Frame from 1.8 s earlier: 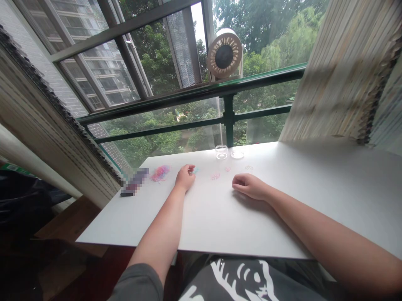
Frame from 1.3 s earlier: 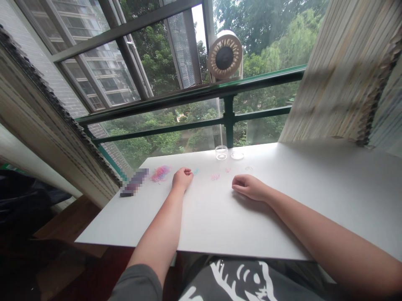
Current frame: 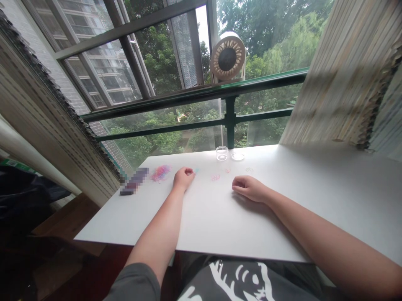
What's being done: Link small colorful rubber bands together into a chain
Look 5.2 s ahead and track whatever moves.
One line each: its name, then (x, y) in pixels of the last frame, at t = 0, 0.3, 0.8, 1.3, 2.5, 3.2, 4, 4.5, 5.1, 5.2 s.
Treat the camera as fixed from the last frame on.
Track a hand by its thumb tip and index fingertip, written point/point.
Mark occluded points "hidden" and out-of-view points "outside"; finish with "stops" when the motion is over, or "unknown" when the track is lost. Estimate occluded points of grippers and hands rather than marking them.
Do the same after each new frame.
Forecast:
small pink rubber band: hidden hidden hidden hidden hidden hidden hidden (159, 183) (207, 174) (221, 173)
left hand: (195, 175)/(192, 171) (194, 173)/(192, 170) (196, 173)/(194, 170) (198, 174)/(197, 172) (161, 184)/(162, 180) (160, 185)/(160, 184) (162, 184)/(156, 182) (160, 185)/(158, 187) (207, 173)/(207, 173) (221, 172)/(221, 171)

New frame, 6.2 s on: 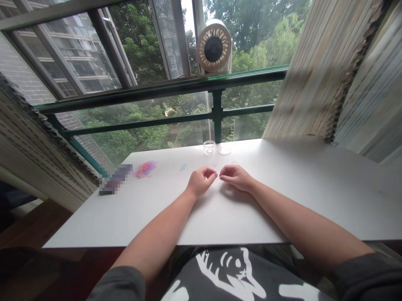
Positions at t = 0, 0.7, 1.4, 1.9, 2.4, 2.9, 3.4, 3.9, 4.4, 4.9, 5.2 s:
small pink rubber band: (218, 176) (218, 175) (220, 179) (219, 181) (219, 182) (219, 185) (216, 185) (197, 171) stops
left hand: (216, 175)/(216, 175) (216, 176)/(216, 173) (218, 181)/(217, 181) (217, 181)/(217, 181) (218, 183)/(218, 183) (218, 186)/(216, 186) (214, 184)/(213, 184) (195, 171)/(197, 171) stops

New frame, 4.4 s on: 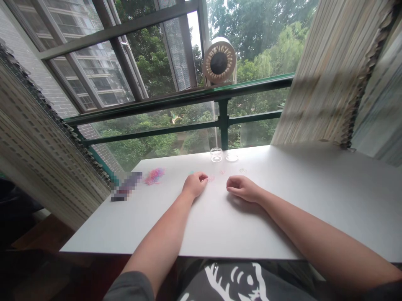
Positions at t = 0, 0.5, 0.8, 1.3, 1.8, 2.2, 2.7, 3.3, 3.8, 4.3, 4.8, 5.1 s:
small pink rubber band: hidden hidden hidden hidden hidden hidden hidden hidden hidden hidden (157, 175) (172, 176)
left hand: (207, 181)/(208, 179) (207, 180)/(207, 178) (204, 179)/(207, 176) (205, 180)/(208, 177) (207, 181)/(210, 176) (206, 180)/(210, 176) (213, 183)/(214, 184) (164, 183)/(164, 179) (159, 183)/(159, 182) (157, 180)/(157, 180) (157, 176)/(158, 176) (171, 176)/(168, 172)

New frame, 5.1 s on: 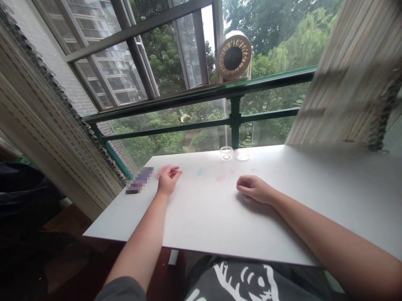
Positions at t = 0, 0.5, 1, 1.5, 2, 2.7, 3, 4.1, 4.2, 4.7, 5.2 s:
small pink rubber band: (182, 172) (226, 174) (238, 179) (239, 183) (239, 183) (239, 185) stops
left hand: (181, 173)/(178, 168) (224, 173)/(224, 171) (238, 181)/(239, 182) (238, 183)/(240, 185) (238, 184)/(238, 183) (238, 187)/(237, 187) (238, 187)/(237, 187) (239, 188)/(238, 190) stops
right hand: (239, 189)/(240, 191) (240, 184)/(238, 178) (239, 183)/(238, 180) (240, 183)/(242, 185) (241, 185)/(243, 187) stops

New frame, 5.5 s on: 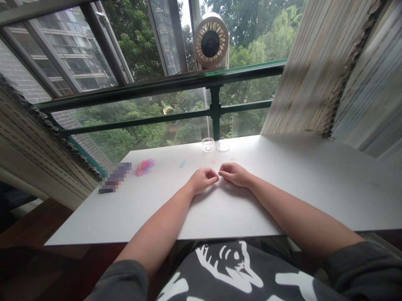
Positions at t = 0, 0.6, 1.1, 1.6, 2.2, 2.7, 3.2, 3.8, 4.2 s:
small pink rubber band: (219, 176) (219, 176) (219, 176) (219, 176) (218, 175) (215, 174) (198, 168) (198, 167) hidden
left hand: (218, 179)/(217, 179) (218, 179)/(216, 179) (218, 178)/(216, 179) (218, 178)/(216, 179) (217, 177)/(215, 177) (214, 176)/(214, 176) (196, 168)/(196, 167) (194, 167)/(197, 164) (176, 160)/(179, 156)

